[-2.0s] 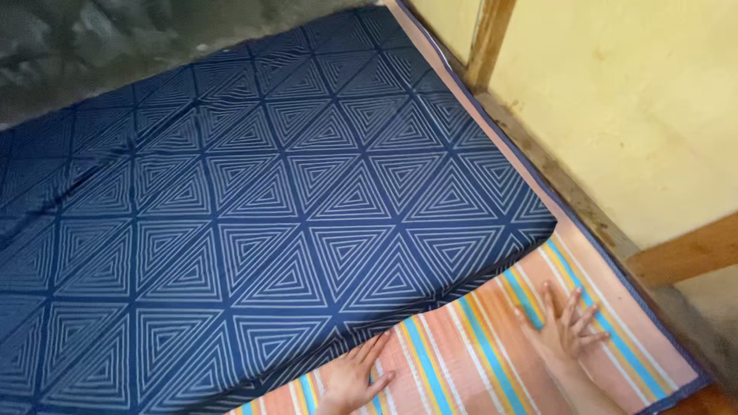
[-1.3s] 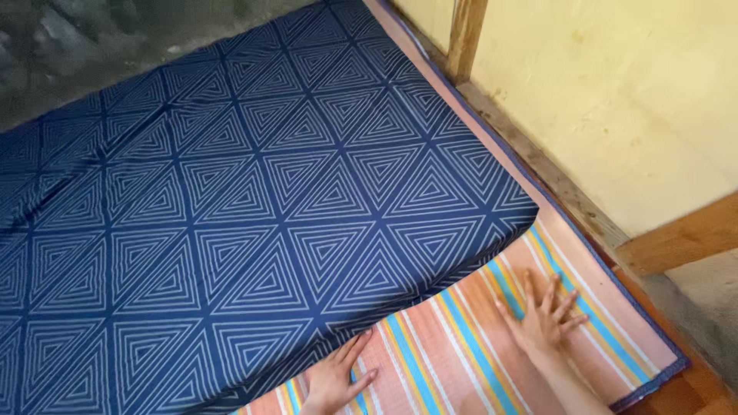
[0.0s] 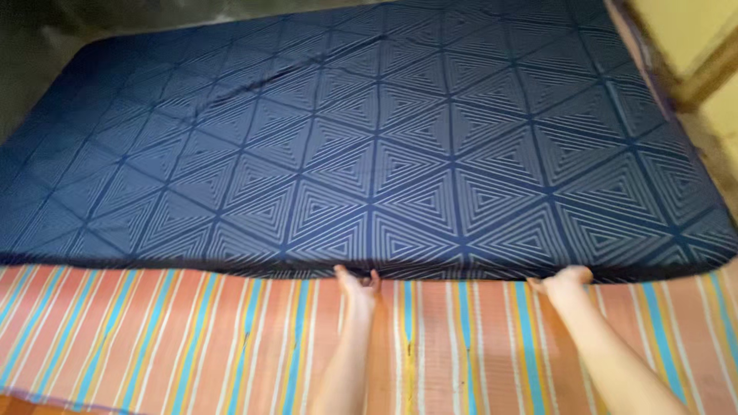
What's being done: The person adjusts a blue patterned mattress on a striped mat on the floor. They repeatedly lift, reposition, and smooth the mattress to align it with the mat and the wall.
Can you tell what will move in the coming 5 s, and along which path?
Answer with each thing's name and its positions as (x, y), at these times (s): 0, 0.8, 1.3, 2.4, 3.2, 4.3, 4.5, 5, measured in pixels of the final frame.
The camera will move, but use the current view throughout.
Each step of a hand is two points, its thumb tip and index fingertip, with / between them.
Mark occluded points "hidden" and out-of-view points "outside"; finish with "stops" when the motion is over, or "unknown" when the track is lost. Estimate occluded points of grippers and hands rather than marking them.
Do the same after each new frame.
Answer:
blue patterned mattress: (346, 138) (345, 134) (340, 135) (354, 136) (387, 124) (391, 128) (385, 127) (396, 128)
left hand: (337, 265)/(354, 263) (304, 254)/(305, 252) (306, 276)/(306, 268) (325, 255)/(335, 238) (425, 221)/(426, 225) (419, 235)/(426, 236) stops
right hand: (573, 262)/(557, 256) (489, 254)/(491, 251) (508, 268)/(507, 262) (569, 236)/(556, 222) (593, 205)/(570, 203) (594, 232)/(592, 224) (606, 260)/(604, 262) (660, 312)/(725, 310)

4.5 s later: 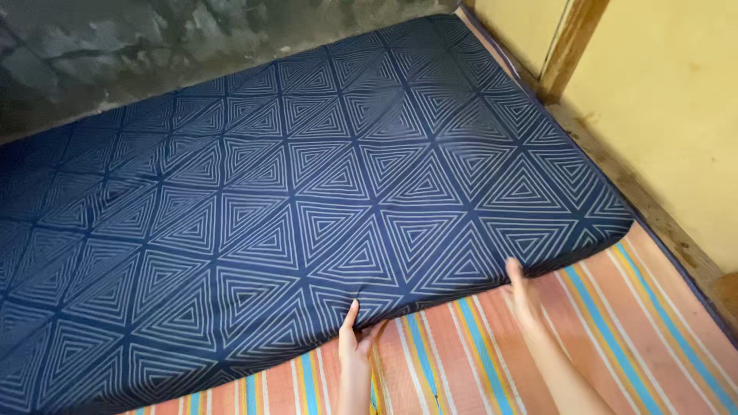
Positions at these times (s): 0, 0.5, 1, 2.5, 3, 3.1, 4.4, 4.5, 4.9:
blue patterned mattress: (288, 202) (298, 200) (290, 204) (285, 218) (288, 209) (310, 200) (238, 182) stops
left hand: (356, 305)/(364, 305) (352, 301)/(360, 303) (352, 305)/(362, 303) (352, 309)/(360, 307) (357, 314)/(360, 307) (355, 315)/(361, 310) outside outside outside
right hand: (520, 272)/(520, 273) (574, 310)/(618, 292) (569, 310)/(608, 291) (515, 323)/(551, 287) (430, 296)/(443, 261) (424, 299)/(399, 268) outside outside outside

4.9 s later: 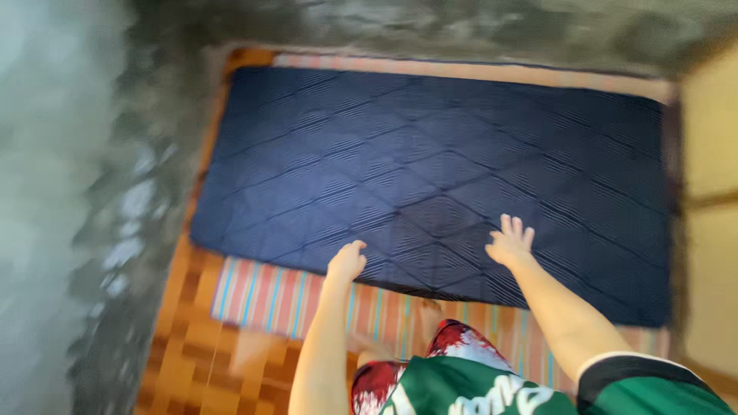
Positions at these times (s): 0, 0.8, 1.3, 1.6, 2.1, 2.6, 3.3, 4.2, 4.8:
blue patterned mattress: (438, 182) (438, 182) (438, 182) (438, 182) (438, 182) (438, 182) (438, 182) (313, 183) (453, 232)
left hand: (359, 256)/(361, 243) (149, 230)/(148, 224) (124, 166)/(128, 160) (140, 136)/(145, 123) (172, 110)/(178, 109) (213, 129)/(215, 130) (249, 184)/(247, 181) (242, 170)/(251, 180) (246, 197)/(246, 202)
right hand: (488, 246)/(493, 231) (277, 181)/(284, 170) (244, 147)/(253, 141) (232, 128)/(247, 108) (230, 155)/(245, 151) (245, 150)/(254, 144) (270, 185)/(277, 175) (272, 191)/(281, 186) (242, 182)/(257, 172)

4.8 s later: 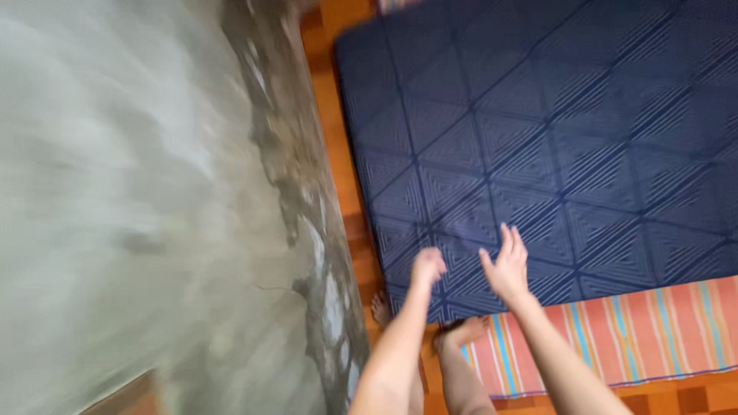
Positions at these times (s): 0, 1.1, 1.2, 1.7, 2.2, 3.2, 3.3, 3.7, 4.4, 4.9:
left hand: (435, 247)/(439, 254) (592, 282)/(567, 272) (604, 280)/(579, 272) (658, 244)/(635, 244) (648, 282)/(625, 276) outside/(635, 410) outside outside outside outside
right hand: (482, 251)/(507, 224) outside outside outside outside outside outside outside outside outside

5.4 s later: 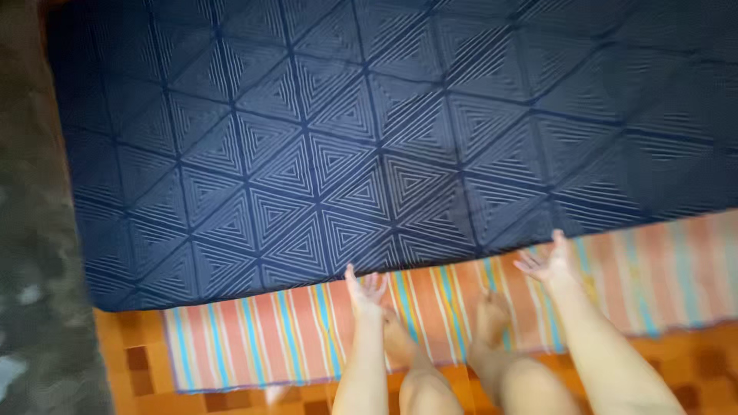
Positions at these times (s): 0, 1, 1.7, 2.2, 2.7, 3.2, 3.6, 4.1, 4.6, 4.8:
blue patterned mattress: (386, 115) (368, 136) (369, 147) (391, 148) (407, 142) (412, 156) (414, 149) (409, 148) (390, 152) (396, 150)
left hand: (347, 268)/(354, 268) (317, 260)/(335, 263) (336, 271)/(341, 266) (387, 253)/(391, 250) (394, 260)/(398, 251) (384, 265)/(382, 278) (405, 242)/(386, 215) (406, 241)/(397, 220) stops
right hand: (558, 228)/(535, 247) (566, 217)/(551, 210) (566, 220)/(549, 212) (521, 231)/(533, 252) (529, 232)/(525, 228) (531, 238)/(570, 240) (505, 260)/(524, 211) (515, 233)/(531, 208) (490, 240)/(504, 217) (491, 240)/(504, 216)

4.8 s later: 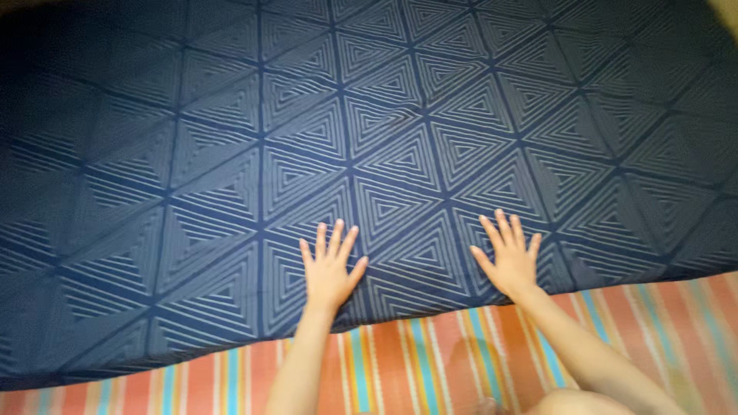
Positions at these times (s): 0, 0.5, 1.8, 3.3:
blue patterned mattress: (352, 138) (360, 149) (379, 119) (296, 157)
left hand: (365, 260)/(354, 228) (377, 264)/(362, 228) (415, 252)/(420, 224) (304, 260)/(299, 233)
right hand: (473, 252)/(485, 218) (481, 248)/(489, 213) (493, 250)/(501, 219) (383, 244)/(387, 213)

